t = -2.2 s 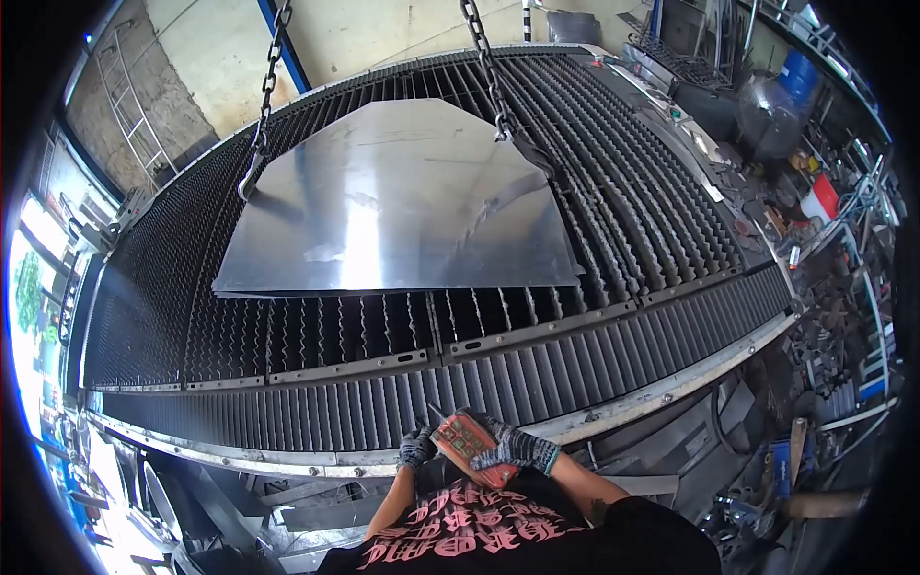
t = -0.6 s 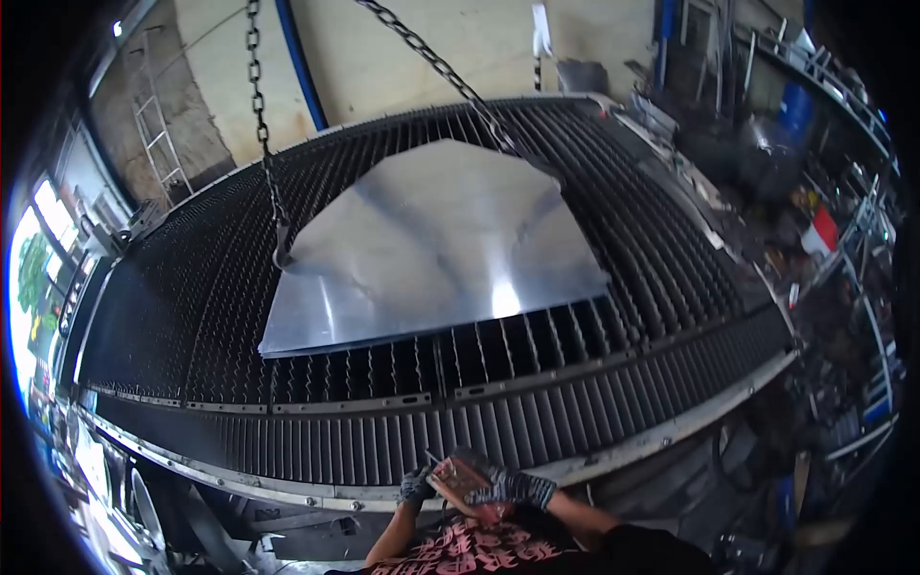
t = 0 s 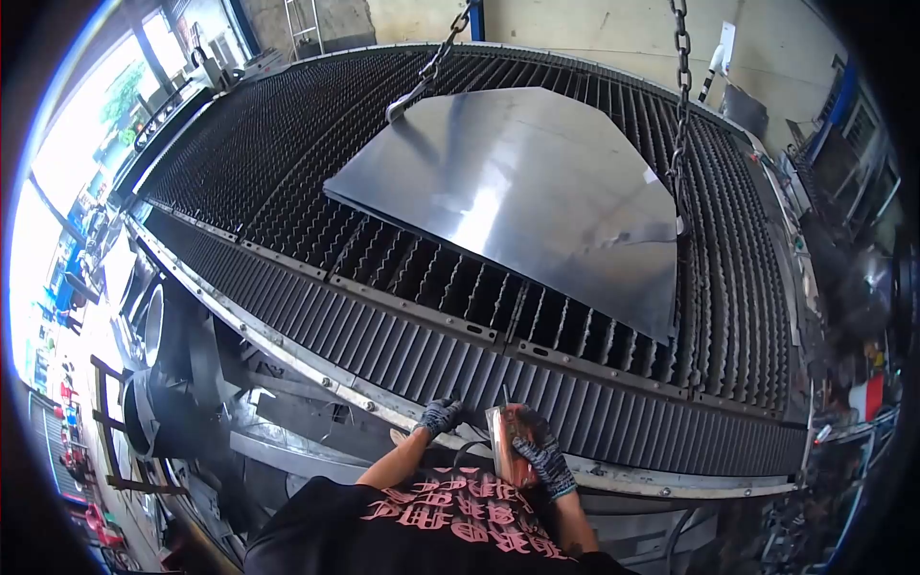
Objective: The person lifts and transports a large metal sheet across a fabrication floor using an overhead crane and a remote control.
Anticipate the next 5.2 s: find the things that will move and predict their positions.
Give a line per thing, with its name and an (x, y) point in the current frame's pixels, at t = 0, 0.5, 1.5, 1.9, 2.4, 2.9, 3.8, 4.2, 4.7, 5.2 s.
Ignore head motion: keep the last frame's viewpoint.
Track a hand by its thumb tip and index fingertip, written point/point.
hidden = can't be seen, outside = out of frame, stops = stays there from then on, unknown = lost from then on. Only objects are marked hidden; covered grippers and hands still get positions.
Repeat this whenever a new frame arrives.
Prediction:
large shiny metal sheet: (520, 194) (520, 194) (520, 194) (537, 187) (522, 163) (516, 154) (505, 156) (518, 175) (419, 222) (250, 391)
orange crane remote control: (512, 443) (521, 443) (547, 411) (591, 382) (583, 287) (579, 288) (585, 273) (554, 297) (536, 357) (387, 536)
left hand: (462, 403)/(462, 411) (463, 400)/(462, 411) (529, 377)/(534, 375) (554, 268)/(541, 260) (542, 258)/(525, 240) (543, 247)/(530, 229) (480, 318)/(472, 308) (381, 422)/(381, 421) (355, 473)/(356, 475) (302, 566)/(308, 569)
right hand: (514, 442)/(521, 411) (522, 440)/(530, 412) (547, 406)/(561, 380) (596, 375)/(609, 355) (594, 278)/(602, 268) (595, 282)/(601, 268) (573, 269)/(578, 248) (557, 302)/(569, 280) (542, 365)/(562, 344) (337, 493)/(348, 470)

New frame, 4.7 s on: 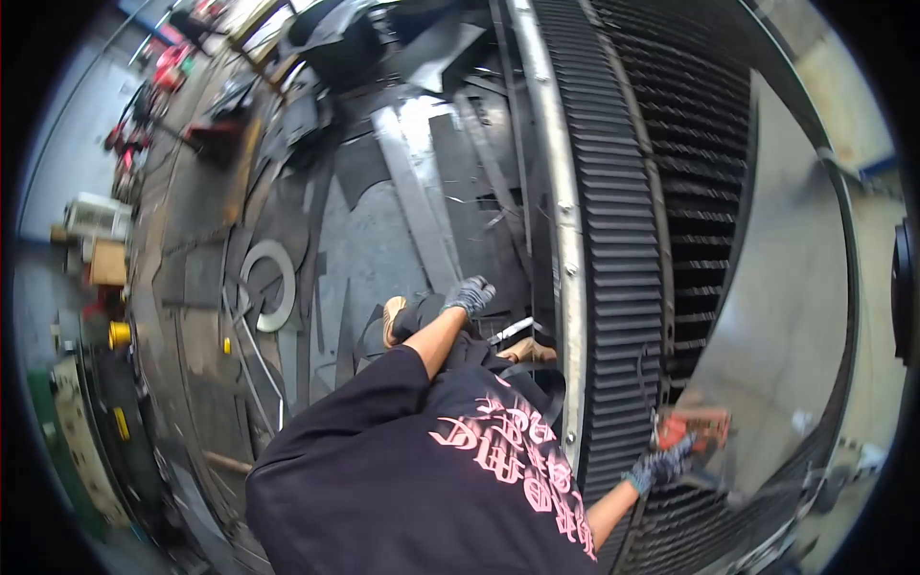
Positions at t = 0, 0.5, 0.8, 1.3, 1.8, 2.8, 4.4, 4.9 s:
large shiny metal sheet: (783, 302) (652, 232) (580, 136) (485, 175) (259, 183) (220, 234) (168, 284) (136, 269)
orange crane remote control: (691, 430) (528, 428) (442, 415) (331, 386) (217, 300) (208, 305) (153, 294) (137, 272)
left hand: (493, 289)/(485, 287) (331, 275)/(330, 279) (317, 255)/(316, 263) (367, 170)/(383, 175) (356, 101)/(371, 132) (320, 134)/(337, 151) (286, 186)/(284, 193) unknown
right hand: (688, 440)/(704, 447) (559, 368)/(592, 366) (485, 325)/(520, 323) (316, 399)/(337, 409) (211, 300)/(209, 326) (202, 305)/(203, 326) (150, 291)/(153, 302) unknown

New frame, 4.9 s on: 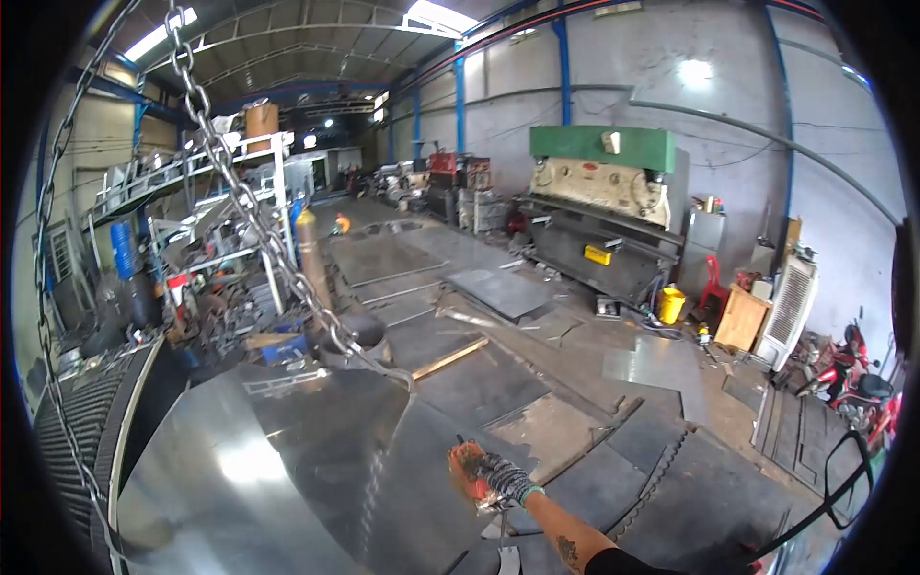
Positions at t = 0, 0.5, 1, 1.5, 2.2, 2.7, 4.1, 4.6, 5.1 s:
large shiny metal sheet: (300, 511) (386, 492) (445, 471) (439, 414) (450, 332) (466, 296) (501, 255) (510, 246) (527, 238)
orange crane remote control: (456, 489) (530, 479) (571, 452) (585, 403) (570, 341) (555, 307) (554, 263) (560, 258) (565, 244)

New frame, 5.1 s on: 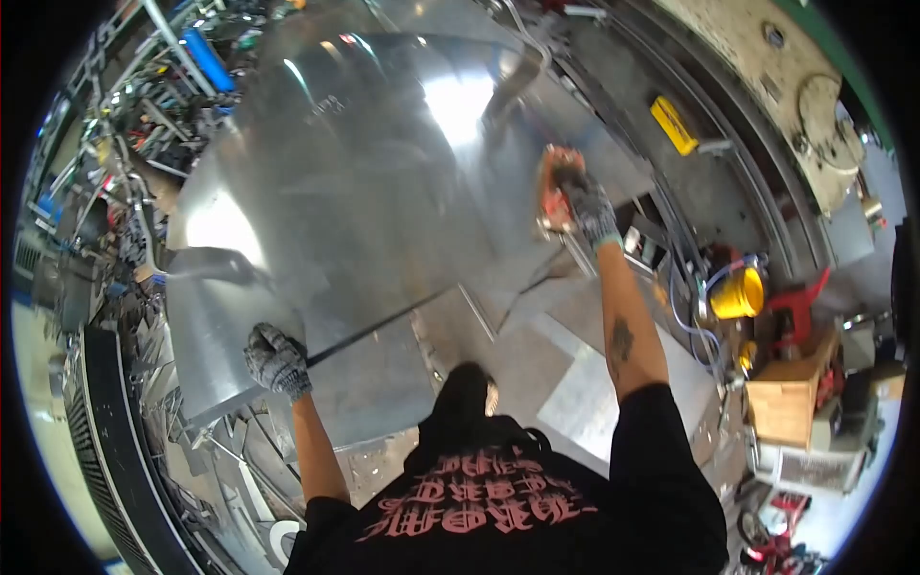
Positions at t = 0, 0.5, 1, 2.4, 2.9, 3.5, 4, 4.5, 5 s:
large shiny metal sheet: (374, 194) (432, 126) (466, 68) (561, 17) (585, 16) (575, 26) (561, 25) (535, 30) (498, 32)
orange crane remote control: (559, 190) (589, 138) (609, 110) (642, 53) (669, 60) (691, 83) (694, 80) (684, 72) (660, 66)
left hand: (267, 329)/(263, 330) (321, 238)/(312, 241) (379, 153)/(371, 156) (506, 46)/(489, 42) (549, 75)/(541, 44) (583, 81)/(573, 59) (592, 66)/(578, 54) (451, 46)/(442, 67) (414, 54)/(407, 78)
right hand: (566, 190)/(562, 176) (598, 134)/(592, 125) (615, 105)/(611, 101) (641, 47)/(647, 44) (668, 56)/(677, 53) (691, 71)/(693, 71) (693, 65)/(696, 65) (669, 53)/(667, 52) (648, 51)/(643, 51)

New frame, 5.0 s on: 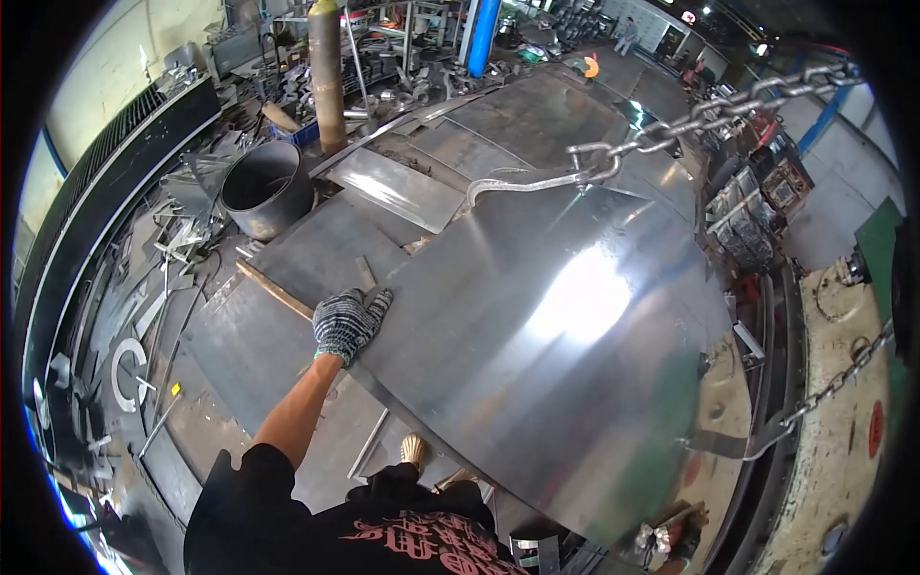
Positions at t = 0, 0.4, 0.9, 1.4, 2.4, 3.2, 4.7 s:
large shiny metal sheet: (553, 352) (546, 322) (574, 330) (639, 314) (682, 268) (675, 218) (668, 169)
orange crane remote control: (673, 533) (636, 498) (639, 467) (695, 427) (742, 388) (731, 346) (681, 252)
left hand: (386, 296)/(360, 309) (384, 263)/(360, 269) (427, 261)/(408, 242) (517, 248)/(498, 230) (618, 242)/(600, 229) (613, 201)/(597, 187) (584, 131)/(574, 133)
right hand: (689, 509)/(689, 501) (647, 486)/(647, 483) (649, 458)/(645, 456) (703, 415)/(696, 419) (741, 387)/(739, 388) (733, 338)/(739, 340) (682, 248)/(690, 250)

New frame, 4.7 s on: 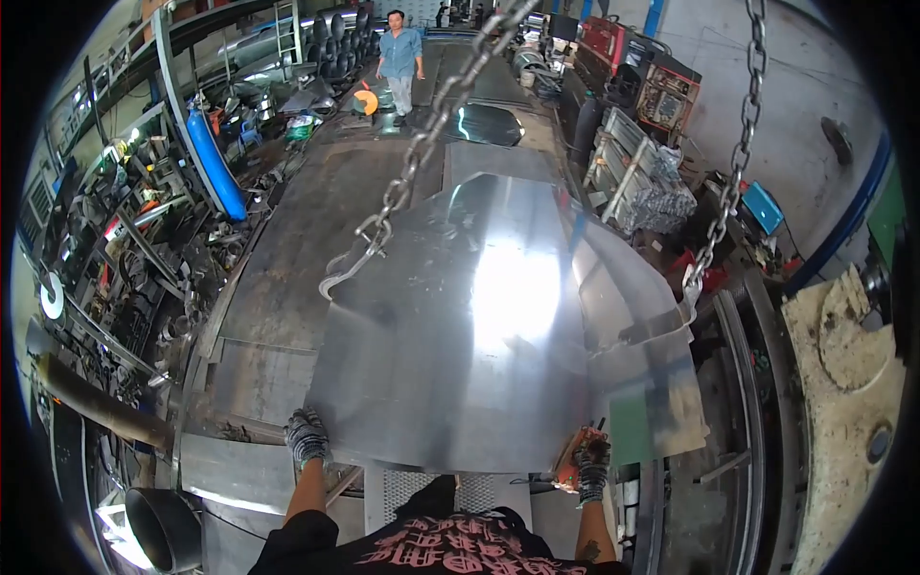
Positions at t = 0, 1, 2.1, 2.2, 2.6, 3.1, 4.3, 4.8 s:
large shiny metal sheet: (496, 331) (539, 295) (553, 281) (552, 284) (540, 263) (511, 235) (510, 184) (519, 177)
orange crane remote control: (579, 459) (591, 406) (580, 375) (576, 371) (566, 339) (547, 305) (543, 238) (555, 224)
left hand: (308, 411)/(301, 416) (441, 398)/(409, 373) (494, 368)/(478, 370) (491, 373)/(475, 375) (498, 370)/(483, 375) (469, 339)/(459, 347) (476, 246)/(465, 259) (503, 217)/(493, 226)
right hand: (578, 451)/(595, 438) (588, 398)/(599, 393) (576, 370)/(587, 364) (574, 366)/(585, 360) (564, 336)/(577, 326) (546, 300)/(558, 291) (542, 236)/(550, 229) (555, 222)/(561, 217)

